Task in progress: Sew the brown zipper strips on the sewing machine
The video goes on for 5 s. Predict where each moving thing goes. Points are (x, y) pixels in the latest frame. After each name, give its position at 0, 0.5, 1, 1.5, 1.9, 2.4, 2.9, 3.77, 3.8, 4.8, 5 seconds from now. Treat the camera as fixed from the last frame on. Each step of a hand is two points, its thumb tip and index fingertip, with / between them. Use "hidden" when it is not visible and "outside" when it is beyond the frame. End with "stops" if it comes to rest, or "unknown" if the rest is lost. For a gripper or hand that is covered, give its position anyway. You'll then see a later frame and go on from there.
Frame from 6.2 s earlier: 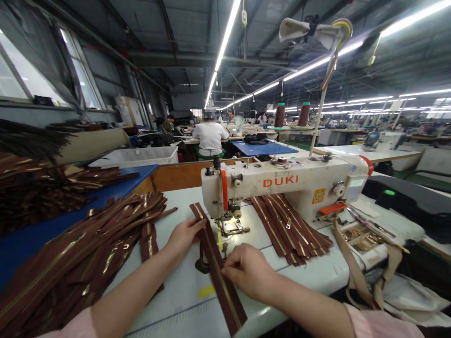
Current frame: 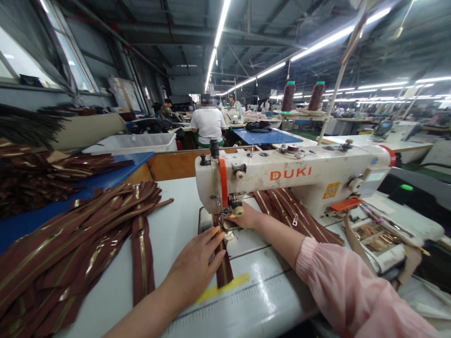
brown zipper strip with gold teeth: (221, 242) (222, 243) (222, 247) (222, 244) (222, 246) (221, 244) (221, 243) (219, 230) (219, 230) (218, 221) (219, 221)
left hand: (221, 250)/(224, 235) (222, 294)/(236, 279) (223, 296)/(235, 283) (218, 301)/(233, 282) (224, 299)/(239, 280) (221, 299)/(238, 280) (223, 303)/(238, 278) (222, 271)/(230, 257) (222, 269)/(230, 256) (220, 245)/(221, 234) (220, 242)/(221, 232)
right hand: (219, 216)/(220, 215) (242, 280)/(236, 285) (240, 284)/(232, 287) (239, 287)/(231, 287) (245, 293)/(235, 292) (229, 256)/(226, 253) (228, 261)/(228, 260) (227, 242)/(229, 244) (227, 241)/(229, 243) (227, 239)/(228, 240) (228, 237)/(229, 241)

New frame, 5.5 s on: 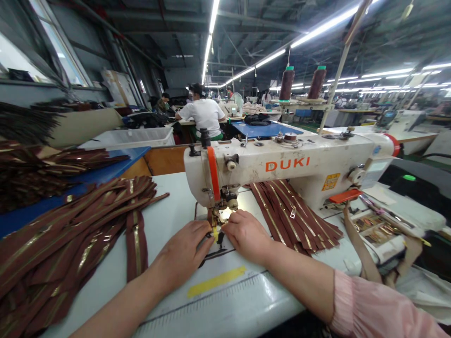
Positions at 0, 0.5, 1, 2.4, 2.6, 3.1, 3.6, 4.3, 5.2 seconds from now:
brown zipper strip with gold teeth: (212, 218) (202, 241) (182, 275) (155, 281) (116, 314) (121, 304) (123, 305) (129, 302) (176, 328)
left hand: (213, 239)/(215, 234) (189, 255)/(213, 242) (215, 281)/(221, 280) unknown
right hand: (225, 231)/(227, 236) (225, 241)/(223, 243) (227, 277)/(225, 281) (209, 240)/(209, 245) (210, 240)/(210, 247) (223, 240)/(213, 239) (219, 241)/(218, 244) (225, 238)/(221, 244) (221, 238)/(220, 240)

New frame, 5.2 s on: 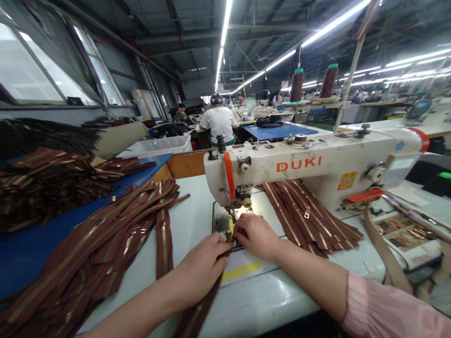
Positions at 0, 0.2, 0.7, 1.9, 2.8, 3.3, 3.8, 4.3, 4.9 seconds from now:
brown zipper strip with gold teeth: (200, 308) (237, 306) (231, 301) (236, 279) (238, 280) (238, 276) (240, 281) (243, 286) (244, 281)
left hand: (225, 255)/(234, 256) (230, 254)/(239, 257) (221, 261)/(239, 251) (228, 238)/(239, 229) (230, 234)/(238, 228) (229, 235)/(239, 229) (230, 238)/(238, 230) (247, 302)/(259, 287) (245, 287)/(259, 282)
right hand: (237, 233)/(236, 236) (237, 234)/(236, 237) (237, 233)/(235, 235) (238, 238)/(236, 239) (239, 236)/(240, 239) (239, 235)/(238, 237) (242, 234)/(241, 237) (253, 265)/(249, 275) (250, 260)/(244, 267)

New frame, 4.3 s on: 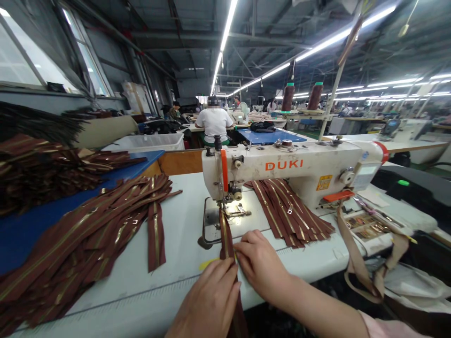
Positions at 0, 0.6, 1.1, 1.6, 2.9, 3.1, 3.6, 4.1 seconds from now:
brown zipper strip with gold teeth: (230, 270) (232, 266) (231, 262) (229, 262) (231, 273) (230, 269) (230, 262) (226, 253)
left hand: (233, 282)/(244, 270) (232, 269)/(244, 267) (231, 272)/(248, 270) (226, 272)/(240, 266) (224, 250)/(234, 246) (223, 250)/(233, 244) (221, 250)/(233, 244) (220, 238)/(229, 231)
right hand: (240, 253)/(236, 262) (238, 249)/(232, 255) (233, 259)/(230, 256) (232, 268)/(231, 264) (240, 255)/(236, 255) (238, 257)/(236, 255) (237, 258)/(236, 257) (232, 242)/(233, 242)

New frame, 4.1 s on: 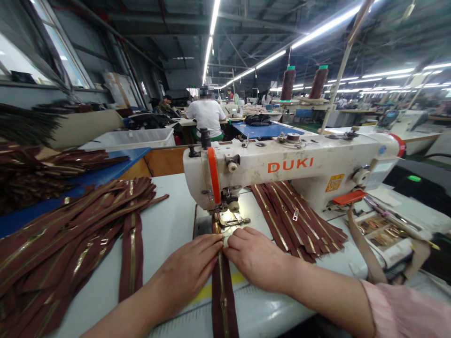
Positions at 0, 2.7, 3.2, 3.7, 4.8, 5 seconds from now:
brown zipper strip with gold teeth: hidden (272, 214) (263, 225) (259, 281) outside (183, 302)
right hand: (229, 261)/(230, 260) (276, 228)/(270, 224) (272, 238)/(265, 234) (274, 283)/(265, 278) outside outside

